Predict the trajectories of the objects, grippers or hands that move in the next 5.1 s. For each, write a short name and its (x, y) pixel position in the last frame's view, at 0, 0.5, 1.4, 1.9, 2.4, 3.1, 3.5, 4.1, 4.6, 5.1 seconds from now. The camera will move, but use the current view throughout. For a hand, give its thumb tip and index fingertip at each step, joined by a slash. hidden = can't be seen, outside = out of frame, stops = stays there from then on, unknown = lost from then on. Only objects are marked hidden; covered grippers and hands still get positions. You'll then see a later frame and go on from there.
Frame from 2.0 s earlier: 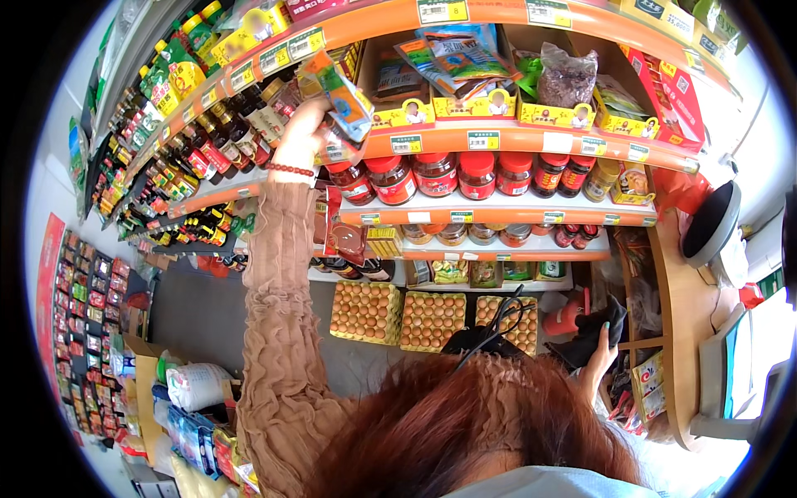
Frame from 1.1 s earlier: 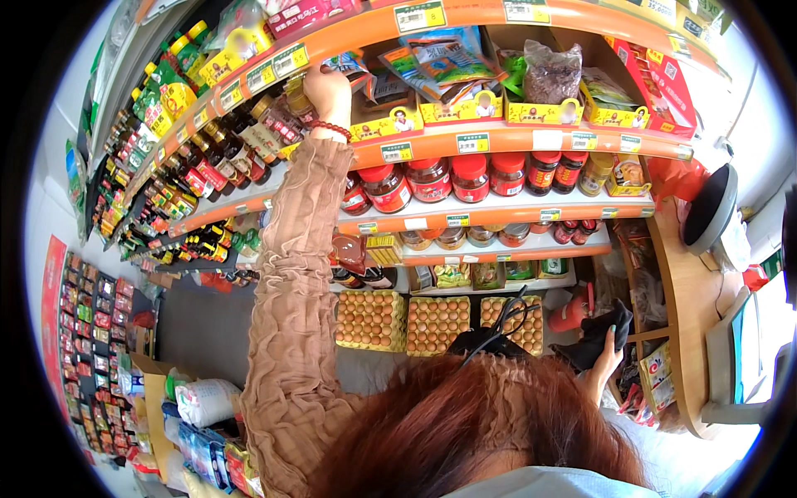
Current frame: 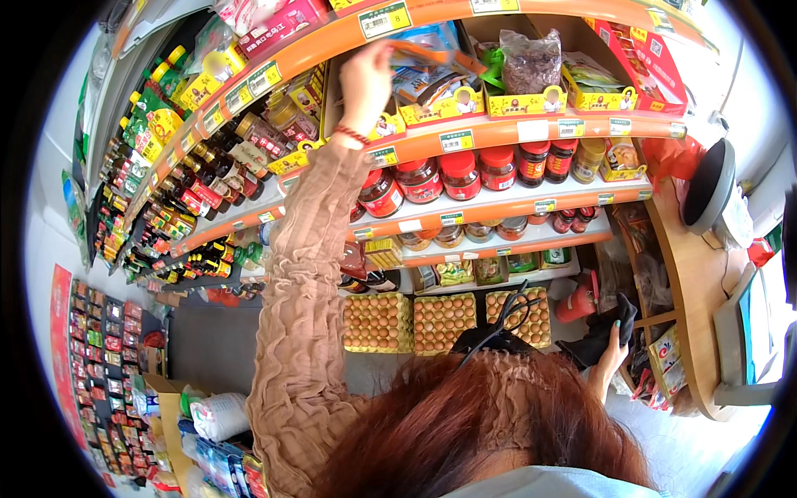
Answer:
dark gray cloth: (600, 334) (591, 307) (593, 322) (601, 333) (598, 323) (597, 331) (596, 334) (596, 331) (598, 329) (555, 246)
blue and orange sauce packet: (432, 60) (357, 132) (359, 82) hidden hidden hidden hidden hidden hidden hidden
blue and orange sauce packet: hidden (421, 74) (421, 74) (421, 74) (427, 71) (351, 83) (356, 84) (385, 82) (351, 91) (351, 91)
blue and orange sauce packet: hidden hidden hidden hidden hidden (448, 77) (448, 77) (448, 77) (438, 57) (503, 208)
left hand: (388, 50)/(393, 45) (309, 103)/(309, 97) (331, 59)/(330, 50) (384, 49)/(362, 41) (402, 65)/(391, 48) (309, 56)/(297, 47) (338, 58)/(330, 46) (375, 62)/(373, 41) (405, 55)/(408, 51) (477, 208)/(485, 188)
right hand: (617, 324)/(615, 318) (614, 295)/(611, 287) (612, 313)/(610, 308) (618, 324)/(616, 319) (616, 313)/(613, 309) (616, 319)/(613, 313) (613, 322)/(612, 316) (612, 321)/(610, 315) (617, 319)/(613, 313) (586, 236)/(562, 218)

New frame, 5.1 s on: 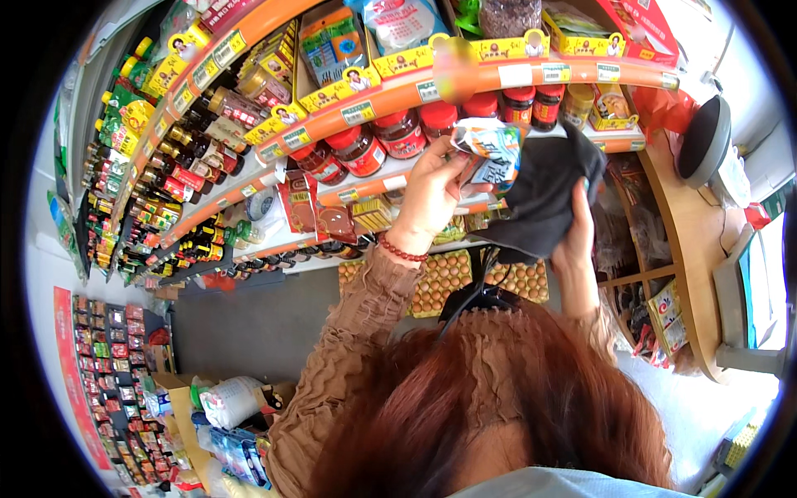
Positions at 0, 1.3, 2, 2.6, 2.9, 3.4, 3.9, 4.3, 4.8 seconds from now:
dark gray cloth: (548, 193) (514, 191) (607, 262) (612, 266) (611, 259) (607, 254) (617, 271) (615, 275) (595, 235)
blue and orange sauce packet: (489, 153) (480, 227) (303, 56) (332, 42) (334, 46) (347, 43) (328, 44) stops
blue and white powder bag: (401, 20) (401, 20) (401, 20) (401, 20) (401, 20) (401, 20) (406, 18) (418, 11) (411, 4)
left hand: (461, 154)/(469, 133) (475, 215)/(471, 198) (283, 46)/(285, 41) (326, 42)/(294, 43) (312, 41)/(287, 31) (350, 43)/(328, 36) outside (403, 7)/outside (375, 6)/outside
right hand: (580, 182)/(554, 165) (511, 220)/(514, 177) (604, 259)/(618, 238) (612, 266)/(630, 247) (608, 259)/(621, 240) (606, 252)/(618, 235) (616, 268)/(629, 255) (615, 272)/(626, 260) (601, 239)/(611, 219)

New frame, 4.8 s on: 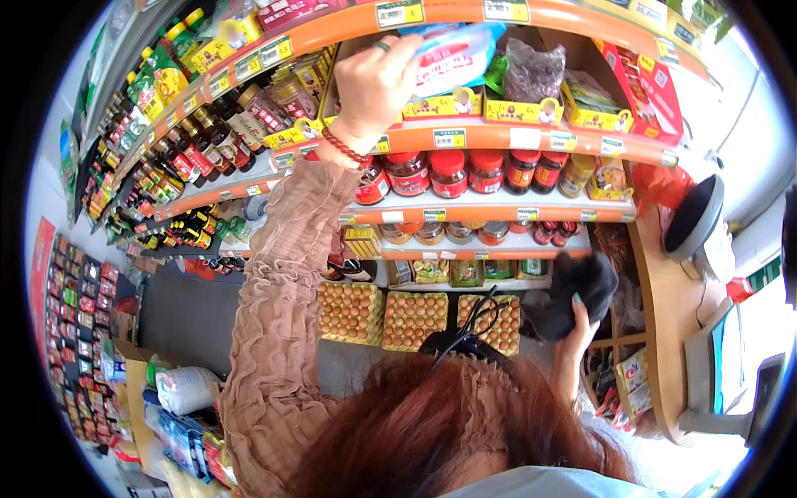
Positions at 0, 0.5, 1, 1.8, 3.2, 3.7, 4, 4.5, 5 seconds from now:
dark gray cloth: (570, 295) (519, 273) (513, 273) (426, 250) (445, 264) (441, 239) (444, 241) (461, 255) (567, 275)
blue and white powder bag: (448, 60) (496, 206) (440, 234) (425, 206) (395, 214) (403, 216) (408, 238) (422, 242) (541, 171)
left hand: (416, 52)/(420, 44) (471, 171)/(457, 168) (432, 254)/(441, 239) (433, 275)/(438, 256) (387, 235)/(409, 215) (425, 264)/(424, 235) (435, 281)/(437, 251) (437, 279)/(437, 250) (542, 221)/(548, 187)
right hand: (575, 300)/(588, 282) (548, 247)/(538, 230) (516, 257)/(520, 242) (412, 290)/(419, 250) (445, 294)/(443, 264) (436, 273)/(439, 239) (431, 271)/(447, 231) (445, 242)/(464, 216) (576, 272)/(580, 260)

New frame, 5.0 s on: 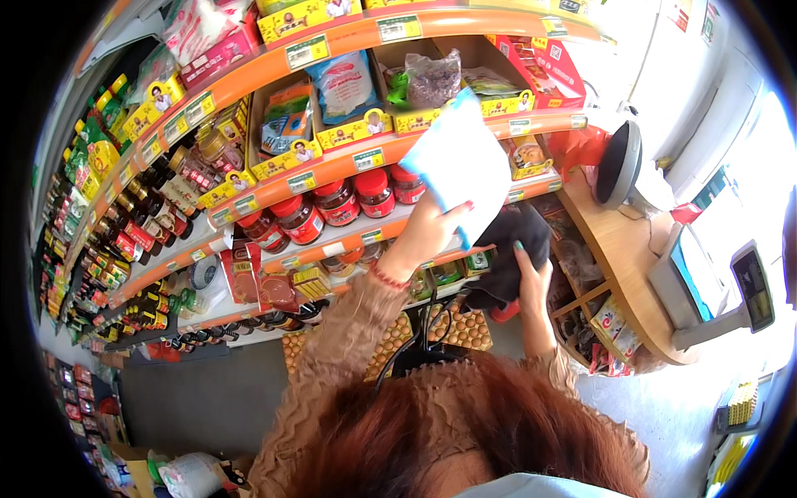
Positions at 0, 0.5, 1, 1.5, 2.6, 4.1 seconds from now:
dark gray cloth: (511, 251) (582, 341) (569, 322) (565, 337) (561, 334) (542, 316)
blue and white powder bag: (458, 166) (518, 87) (504, 85) (504, 85) (504, 85) (351, 84)
blue and white powder bag: (344, 86) (344, 86) (360, 79) (336, 89) (360, 56) hidden
left hand: (471, 209)/(468, 177) (492, 89)/(512, 75) (351, 76)/(355, 61) (329, 72)/(319, 58) (409, 74)/(406, 58) (329, 67)/(331, 73)
right hand: (518, 246)/(519, 234) (597, 326)/(597, 321) (590, 309)/(588, 305) (588, 324)/(586, 321) (577, 323)/(575, 320) (556, 302)/(554, 298)

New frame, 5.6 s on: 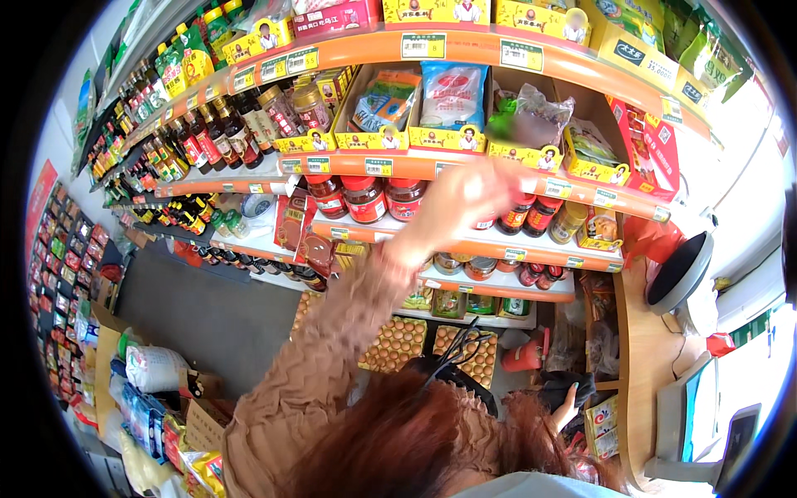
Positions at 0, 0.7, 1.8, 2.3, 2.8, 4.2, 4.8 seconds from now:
dark gray cloth: (564, 392) hidden (430, 292) (410, 300) (413, 308) (371, 297) (409, 315)
gold-lidded spice jar: (311, 108) (311, 108) (373, 269) (383, 284) (344, 284) (321, 300) (261, 207)
left hand: (522, 219)/(540, 205) (363, 362)/(346, 317) (359, 269)/(368, 251) (376, 290)/(378, 265) (351, 289)/(342, 256) (337, 302)/(319, 272) (289, 217)/(271, 189)
right hand: (573, 382)/(575, 378) (552, 335)/(551, 330) (406, 300)/(437, 284) (427, 267)/(432, 250) (409, 302)/(435, 265) (348, 300)/(381, 266) (418, 308)/(438, 289)

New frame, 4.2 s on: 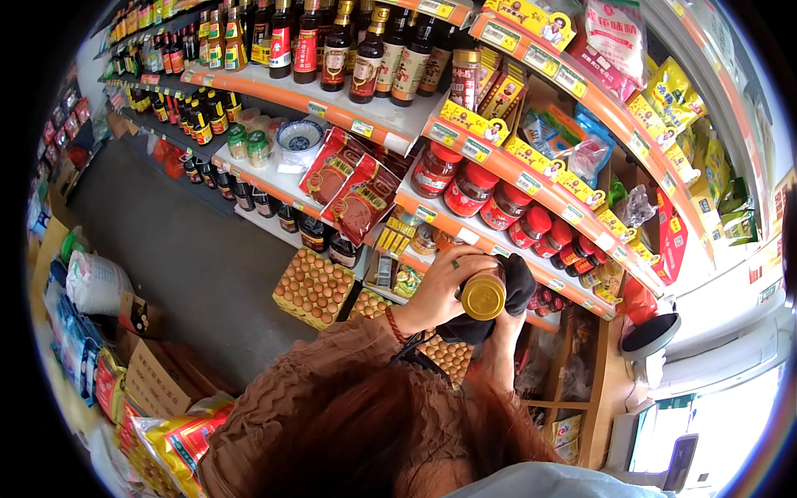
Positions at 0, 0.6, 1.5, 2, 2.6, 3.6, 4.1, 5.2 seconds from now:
dark gray cloth: (504, 296) (502, 316) (538, 381) (532, 378) (542, 358) (472, 344) (463, 370) (428, 265)
gold-lidded spice jar: (484, 291) (461, 173) (406, 85) stops
gold-lidded spice jar: (463, 80) (463, 80) (463, 80) hidden hidden hidden (460, 71) (414, 250)
left hand: (485, 295)/(491, 264) (480, 198)/(463, 157) (411, 99)/(394, 80) (322, 284)/(315, 280) (317, 363)/(310, 365) (307, 130)/(322, 123) (459, 83)/(442, 58) (404, 255)/(423, 237)
right hand: (490, 294)/(511, 270) (518, 312)/(530, 300) (559, 376)/(563, 371) (565, 373)/(555, 362) (578, 349)/(564, 340) (514, 353)/(508, 340) (500, 385)/(498, 368) (432, 245)/(451, 240)

